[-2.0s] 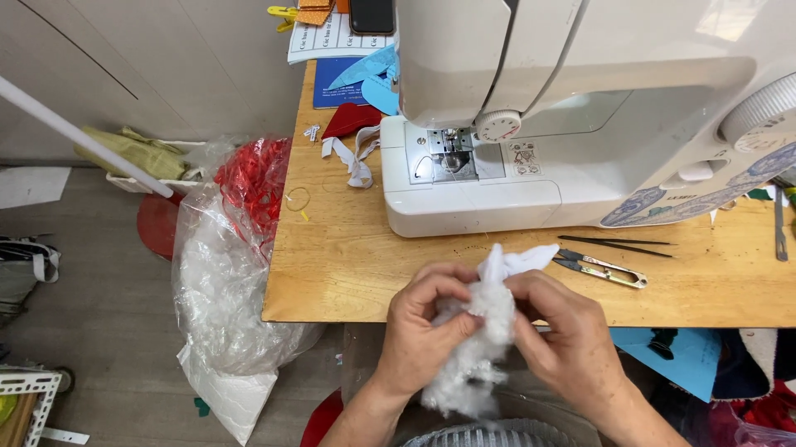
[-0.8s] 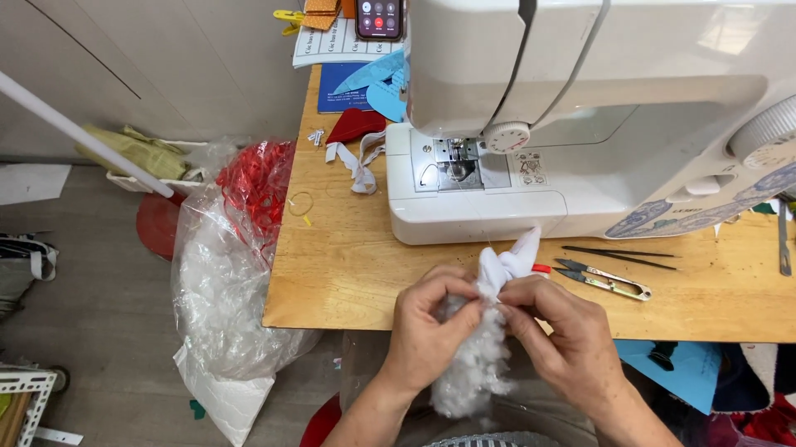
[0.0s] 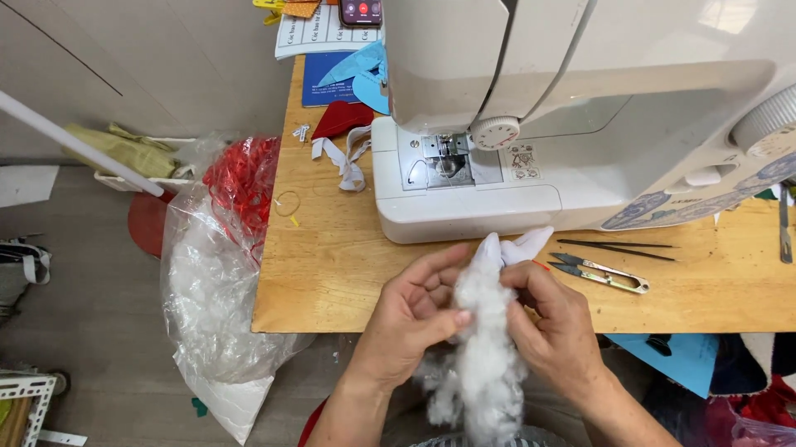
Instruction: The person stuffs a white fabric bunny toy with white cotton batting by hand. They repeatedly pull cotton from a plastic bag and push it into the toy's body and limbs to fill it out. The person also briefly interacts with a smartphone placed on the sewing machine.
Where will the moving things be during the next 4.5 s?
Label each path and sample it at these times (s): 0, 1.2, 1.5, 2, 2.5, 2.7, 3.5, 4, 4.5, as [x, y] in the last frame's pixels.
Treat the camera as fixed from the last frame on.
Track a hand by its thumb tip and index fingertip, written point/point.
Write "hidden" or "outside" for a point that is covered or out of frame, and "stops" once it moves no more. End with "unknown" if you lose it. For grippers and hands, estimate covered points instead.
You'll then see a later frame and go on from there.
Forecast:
clump of white cotton batting: [481, 350] [493, 364] [493, 360] [471, 363] [471, 345] [479, 359] [451, 349] [464, 335] [469, 354]
left hand: [472, 317]/[468, 250] [472, 300]/[479, 306] [457, 301]/[478, 289] [472, 300]/[466, 294] [469, 292]/[471, 276] [473, 301]/[467, 294] [466, 294]/[451, 270] [460, 301]/[453, 261] [469, 319]/[459, 300]
right hand: [513, 300]/[503, 291] [512, 314]/[504, 302] [504, 303]/[502, 297] [500, 306]/[498, 306] [502, 290]/[499, 289] [500, 307]/[496, 300] [480, 301]/[488, 308] [493, 283]/[496, 286] [486, 306]/[490, 307]

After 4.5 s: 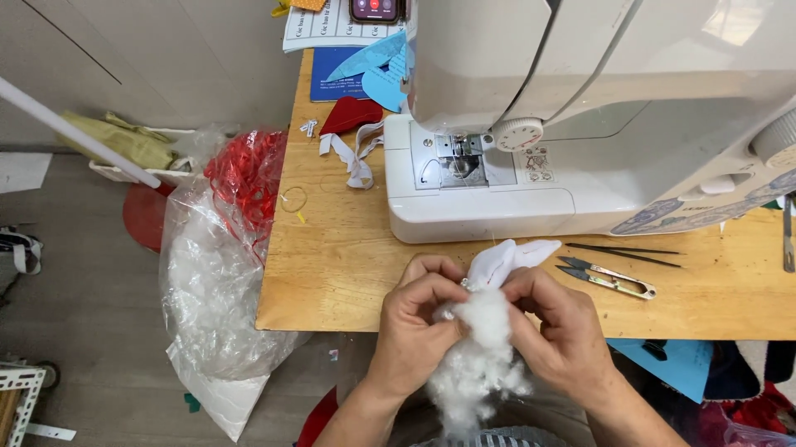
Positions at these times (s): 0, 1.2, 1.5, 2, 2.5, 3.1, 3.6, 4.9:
clump of white cotton batting: [479, 356] [483, 353] [470, 364] [489, 347] [465, 355] [488, 355] [452, 360] [470, 361]
left hand: [479, 320]/[471, 301] [480, 312]/[491, 305] [473, 304]/[454, 307] [477, 323]/[498, 293] [476, 305]/[484, 302] [484, 328]/[498, 297] [461, 300]/[454, 283] [484, 282]/[454, 288]
right hand: [497, 307]/[501, 308] [500, 305]/[504, 310] [494, 327]/[503, 332] [509, 299]/[515, 303] [496, 312]/[504, 319] [507, 308]/[502, 307] [481, 326]/[493, 334] [494, 323]/[499, 327]

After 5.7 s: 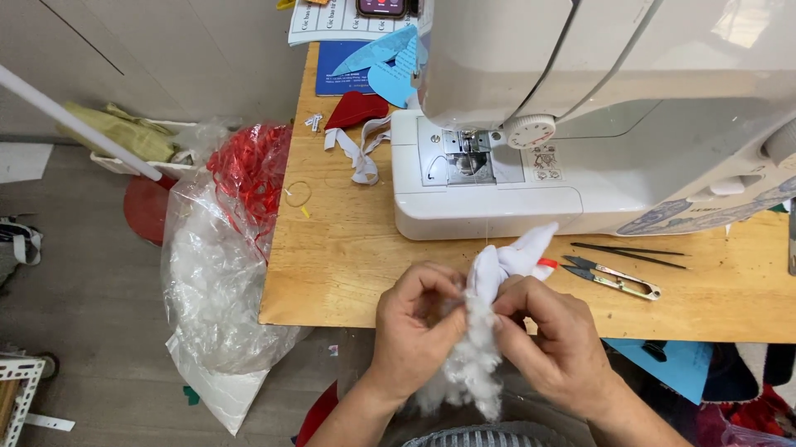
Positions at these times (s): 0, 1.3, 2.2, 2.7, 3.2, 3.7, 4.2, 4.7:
white fabric bunny toy: [498, 267] [505, 256] [517, 253] [509, 268] [519, 255] [512, 264] [509, 268] [504, 260]
clump of white cotton batting: [471, 355] [485, 332] [506, 319] [488, 335] [504, 325] [488, 335] [462, 300] [486, 340]
left hand: [475, 308]/[457, 298] [471, 308]/[491, 290] [493, 324]/[503, 300] [474, 306]/[472, 313] [482, 311]/[499, 296] [489, 308]/[489, 309] [478, 298]/[457, 271] [482, 311]/[475, 300]
right hand: [492, 318]/[500, 329] [510, 299]/[514, 305] [510, 299]/[518, 304] [501, 319]/[513, 326] [514, 299]/[520, 304] [500, 310]/[512, 324] [496, 315]/[506, 324] [509, 307]/[519, 316]

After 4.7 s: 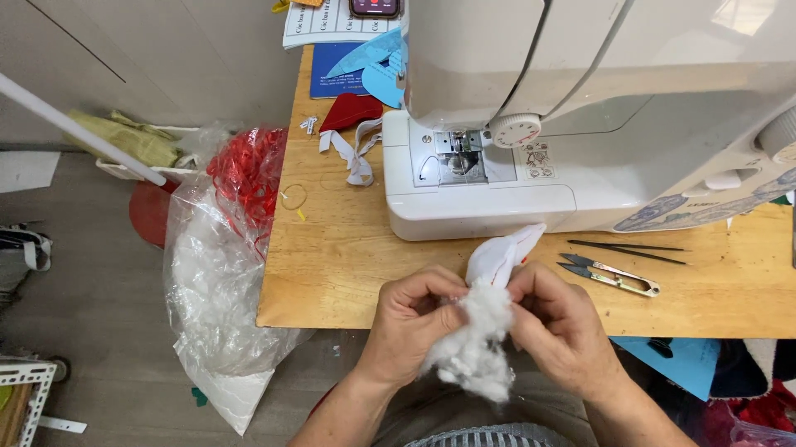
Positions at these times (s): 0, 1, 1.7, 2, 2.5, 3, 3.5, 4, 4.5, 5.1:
white fabric bunny toy: [495, 260] [511, 256] [509, 265] [510, 259] [563, 291] [566, 274] [569, 270] [559, 250] [560, 242] [546, 250]
clump of white cotton batting: [478, 340] [493, 343] [489, 346] [485, 328] [514, 361] [534, 341] [513, 322] [533, 354] [529, 307] [541, 326]
left hand: [473, 312]/[466, 300] [482, 313]/[497, 298] [488, 301]/[490, 290] [472, 327]/[490, 279] [512, 324]/[520, 334] [513, 326]/[527, 319] [526, 340]/[524, 315] [519, 302]/[518, 306] [552, 335]/[550, 295] [534, 289]/[517, 297]
right hand: [501, 307]/[511, 316] [518, 302]/[522, 307] [504, 310]/[513, 318] [497, 312]/[510, 322] [570, 333]/[566, 235] [596, 257]/[543, 231] [565, 269]/[548, 242] [564, 267]/[539, 233] [563, 258]/[533, 239] [535, 277]/[507, 246]

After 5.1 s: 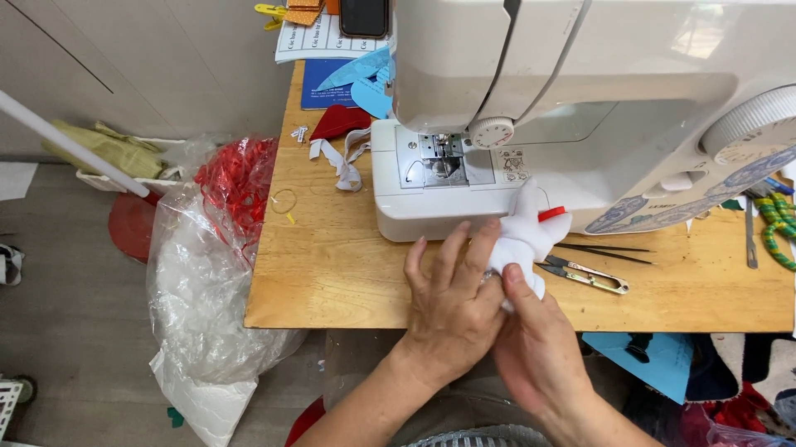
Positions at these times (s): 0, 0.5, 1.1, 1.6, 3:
white fabric bunny toy: [521, 245] [550, 259] [520, 266] [515, 272] [556, 259]
clump of white cotton batting: [516, 307] [526, 322] [483, 307] hidden [524, 318]
left hand: [511, 279]/[495, 288] [508, 348]/[513, 312] [489, 293]/[481, 286] [464, 267]/[470, 303] [522, 340]/[523, 308]
right hand: [511, 269]/[486, 243] [568, 248]/[534, 225] [521, 267]/[493, 241] [510, 281]/[488, 240] [566, 262]/[532, 244]

